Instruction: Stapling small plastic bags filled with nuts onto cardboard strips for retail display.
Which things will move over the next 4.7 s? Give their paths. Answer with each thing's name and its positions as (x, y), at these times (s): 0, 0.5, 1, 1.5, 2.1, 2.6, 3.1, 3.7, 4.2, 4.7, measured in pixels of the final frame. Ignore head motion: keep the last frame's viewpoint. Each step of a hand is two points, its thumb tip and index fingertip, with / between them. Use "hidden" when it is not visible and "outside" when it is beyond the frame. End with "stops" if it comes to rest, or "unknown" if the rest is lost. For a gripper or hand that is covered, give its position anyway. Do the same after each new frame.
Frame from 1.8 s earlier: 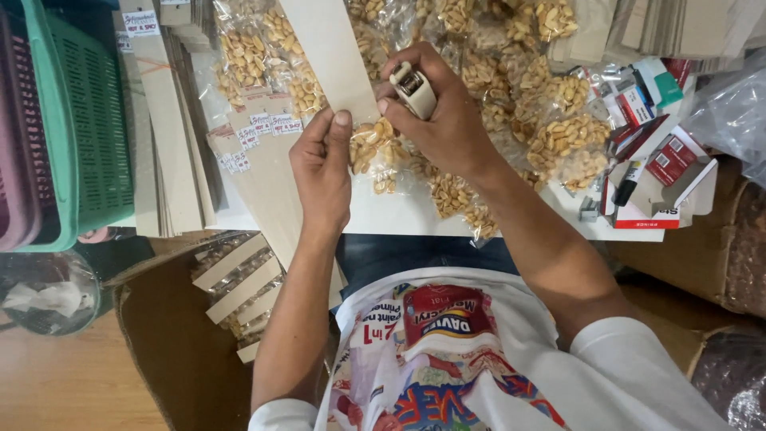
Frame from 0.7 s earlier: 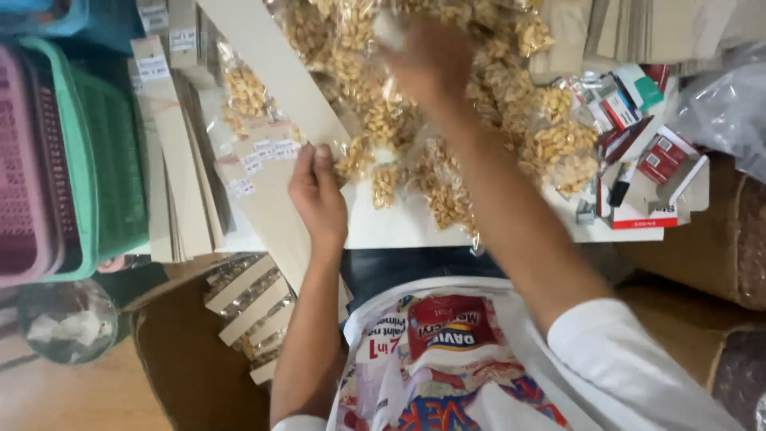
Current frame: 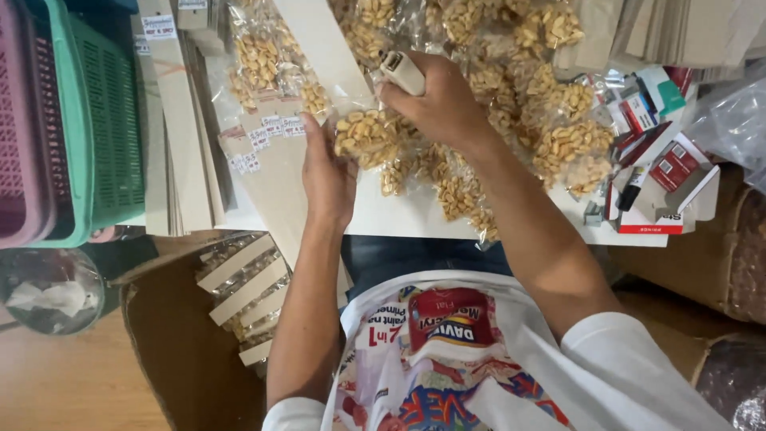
beige stapler: (403, 73) (394, 35) (385, 62) (383, 91) (381, 70) (383, 88) (431, 34) (369, 179) (384, 102) (383, 128)
labeled cardboard strip: (326, 54) (325, 59) (264, 45) (323, 60) (319, 62) (342, 62) (286, 66) (296, 67) (286, 71) (257, 83)
small bag of nuts: (365, 134) (376, 138) (364, 153) hidden hidden hidden hidden hidden hidden hidden
small bag of nuts: hidden hidden hidden (363, 150) (372, 146) (390, 157) (370, 164) hidden hidden hidden
small bag of nuts: hidden hidden hidden hidden hidden hidden hidden (342, 140) (354, 145) (351, 165)
left hand: (307, 119)/(352, 105) (343, 118)/(349, 152) (332, 140)/(322, 126) (314, 124)/(348, 120) (343, 122)/(342, 156) (367, 147)/(382, 150) (329, 137)/(321, 132) (307, 132)/(332, 118) (322, 137)/(339, 142) (307, 137)/(310, 152)
right hand: (380, 87)/(386, 93) (362, 39)/(362, 64) (382, 74)/(400, 41) (365, 110)/(366, 70) (360, 91)/(367, 75) (369, 23)/(373, 78) (433, 34)/(426, 20) (352, 152)/(357, 147) (356, 125)/(363, 109) (391, 121)/(382, 105)

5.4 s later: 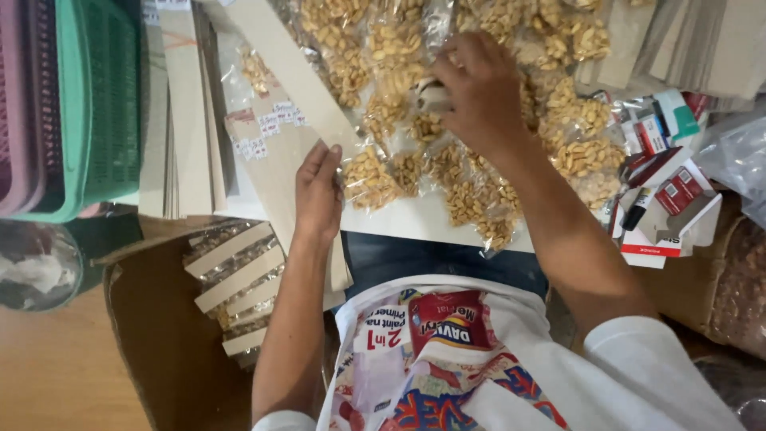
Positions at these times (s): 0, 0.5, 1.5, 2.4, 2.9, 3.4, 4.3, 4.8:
beige stapler: (432, 96) (375, 111) (439, 163) (443, 102) (526, 48) (509, 55) (422, 108) (440, 93)
labeled cardboard strip: (291, 74) (319, 74) (336, 76) (356, 56) (347, 58) (357, 68) (362, 69) (418, 69)
small bag of nuts: hidden (372, 171) (389, 202) hidden hidden hidden hidden hidden
small bag of nuts: hidden hidden (399, 174) (410, 174) (393, 159) (395, 162) hidden hidden
small bag of nuts: hidden hidden hidden hidden hidden hidden (392, 152) (425, 168)
left hand: (338, 148)/(340, 153) (348, 150)/(358, 168) (357, 157)/(356, 149) (384, 152)/(377, 183) (364, 133)/(360, 121) (368, 133)/(363, 121) (368, 127)/(386, 129) (407, 148)/(404, 170)
right hand: (430, 96)/(436, 61) (357, 127)/(366, 105) (416, 186)/(417, 170) (432, 104)/(453, 70) (487, 50)/(500, 49) (502, 43)/(518, 38) (404, 120)/(409, 114) (439, 48)/(426, 80)

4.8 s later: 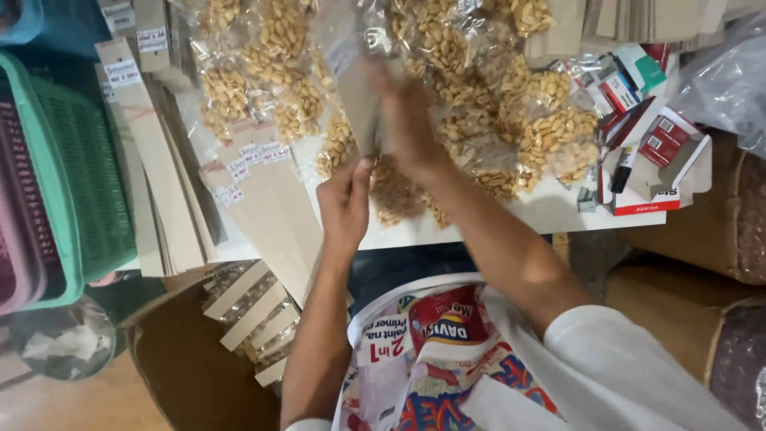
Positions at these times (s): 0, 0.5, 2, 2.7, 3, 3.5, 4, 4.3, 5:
beige stapler: (381, 105) (406, 99) (343, 89) (342, 39) (387, 38) (375, 30) (360, 73) (316, 95) (315, 95)
labeled cardboard strip: (354, 86) (335, 84) (308, 93) (308, 112) (291, 120) (289, 130) (298, 126) (303, 127) (295, 146)
small bag of nuts: (389, 177) (373, 170) hidden hidden hidden hidden hidden hidden hidden
small bag of nuts: hidden (403, 135) (345, 157) (359, 163) (339, 160) (332, 163) hidden hidden hidden
small bag of nuts: hidden hidden hidden hidden hidden hidden (341, 145) (329, 159) (322, 167)
left hand: (364, 163)/(370, 183) (328, 141)/(334, 126) (287, 144)/(313, 124) (320, 153)/(328, 183) (297, 147)/(287, 136) (289, 155)/(282, 145) (294, 145)/(287, 136) (289, 149)/(309, 131) (281, 167)/(309, 175)
right hand: (365, 64)/(365, 95) (380, 120)/(389, 110) (336, 109)/(323, 81) (312, 47)/(337, 55) (387, 40)/(381, 16) (358, 39)/(367, 40) (323, 121)/(320, 91) (309, 119)/(302, 90) (299, 112)/(293, 83)

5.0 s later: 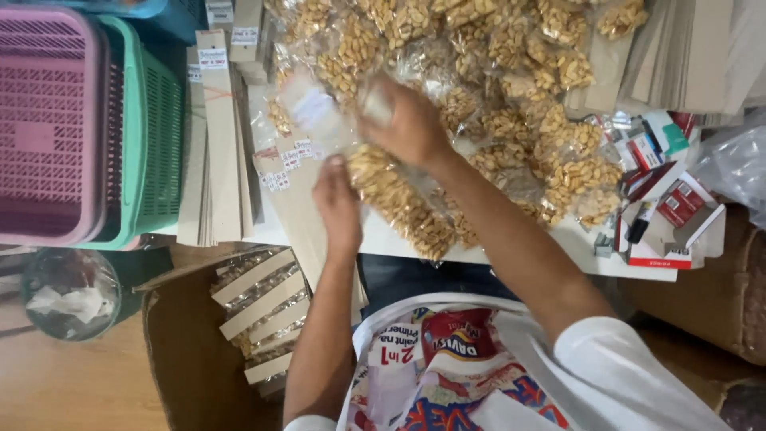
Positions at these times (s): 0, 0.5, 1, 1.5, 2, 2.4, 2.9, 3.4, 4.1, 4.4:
beige stapler: (377, 104) (387, 86) (392, 128) (368, 96) (345, 96) (446, 114) (504, 170) (528, 245) (473, 189) (472, 192)
labeled cardboard strip: (347, 146) (343, 151) (344, 154) (359, 151) (369, 158) (289, 241) (242, 282) hidden hidden hidden
labeled cardboard strip: hidden hidden hidden hidden (331, 225) (331, 225) (331, 225) (316, 208) (303, 208) (255, 185)
small bag of nuts: hidden hidden hidden (352, 152) (376, 171) (312, 276) hidden hidden hidden hidden
left hand: (335, 161)/(357, 173) (317, 150)/(310, 148) (318, 153)/(314, 145) (307, 146)/(333, 125) (353, 161)/(376, 155) (271, 300)/(264, 266) (156, 326)/(190, 289) (353, 270)/(318, 250) (328, 277)/(313, 287) (290, 279)/(284, 281)
right hand: (360, 117)/(361, 91) (399, 127)/(392, 116) (403, 127)/(395, 104) (354, 116)/(352, 83) (339, 54)/(336, 91) (432, 68)/(419, 90) (492, 138)/(490, 157) (523, 252)/(528, 224) (470, 195)/(479, 168) (487, 188)/(483, 175)

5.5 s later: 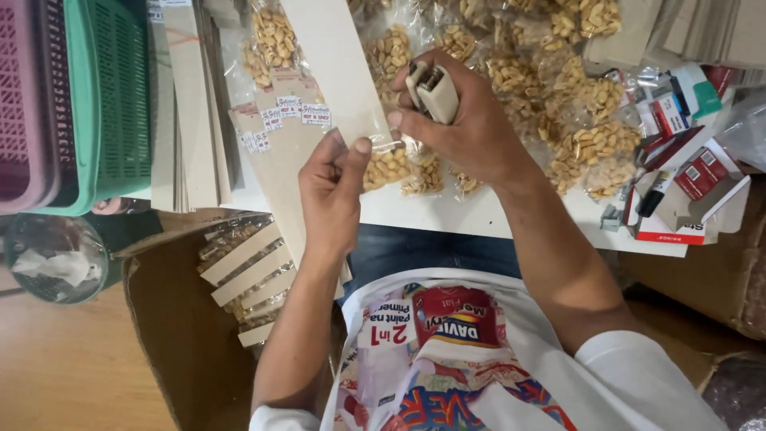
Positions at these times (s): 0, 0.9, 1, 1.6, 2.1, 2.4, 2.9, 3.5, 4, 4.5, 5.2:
beige stapler: (433, 92) (413, 91) (424, 143) (349, 120) (336, 116) (355, 169) (362, 129) (395, 57) (443, 7) outside outside
labeled cardboard strip: (339, 69) (354, 69) (201, 68) (290, 70) (288, 82) (116, 96) (318, 58) (340, 28) (277, 21) (292, 40) (297, 47)
small bag of nuts: (387, 165) (375, 167) (319, 156) hidden hidden hidden hidden hidden hidden hidden hidden
small bag of nuts: hidden hidden hidden (348, 169) (340, 184) (285, 184) hidden hidden hidden hidden hidden
small bag of nuts: hidden hidden hidden hidden hidden hidden (367, 169) (384, 156) (376, 156) stops
left hand: (364, 143)/(374, 151) (352, 166)/(350, 147) (296, 154)/(306, 159) (326, 149)/(343, 139) (326, 181)/(340, 176) (244, 182)/(258, 187) (305, 124)/(341, 119) (370, 141)/(388, 147) (338, 131)/(327, 125) (341, 132)/(336, 124) (339, 136)/(333, 127)
right hand: (389, 117)/(399, 94) (383, 95)/(379, 108) (437, 162)/(420, 126) (341, 140)/(335, 108) (316, 80)/(329, 126) (362, 151)/(367, 153) (354, 138)/(354, 123) (382, 20)/(360, 70) (436, 23)/(446, 4) outside (443, 25)/outside

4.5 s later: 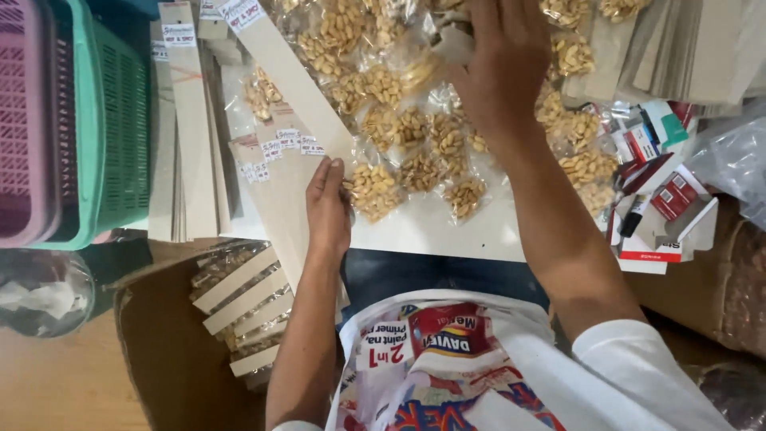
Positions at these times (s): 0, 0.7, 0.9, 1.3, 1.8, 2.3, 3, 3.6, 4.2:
beige stapler: (452, 43) (416, 42) (428, 77) (366, 113) (375, 91) (379, 120) (378, 91) (386, 112) (372, 94)
labeled cardboard strip: (290, 78) (293, 84) (298, 88) (307, 86) (329, 79) (302, 74) (346, 78) (307, 76) (343, 94)
small bag of nuts: hidden hidden (382, 91) (370, 181) (383, 181) (370, 190) hidden hidden hidden
small bag of nuts: hidden hidden hidden hidden hidden (375, 154) (385, 185) (370, 184) hidden
small bag of nuts: hidden hidden hidden hidden hidden hidden hidden (384, 151) (382, 190)
left hand: (338, 164)/(332, 155) (335, 167)/(328, 158) (335, 167)/(333, 153) (341, 162)/(352, 179) (352, 166)/(365, 177) (332, 146)/(346, 149) (366, 168)/(371, 153) (332, 153)/(335, 141) (358, 170)/(372, 170)
right hand: (439, 41)/(470, 10) (432, 66)/(423, 22) (400, 93)/(404, 85) (349, 121)/(357, 113) (357, 59)/(332, 63) (373, 148)/(359, 120) (367, 59)/(357, 107) (367, 136)/(370, 88) (361, 68)/(335, 99)

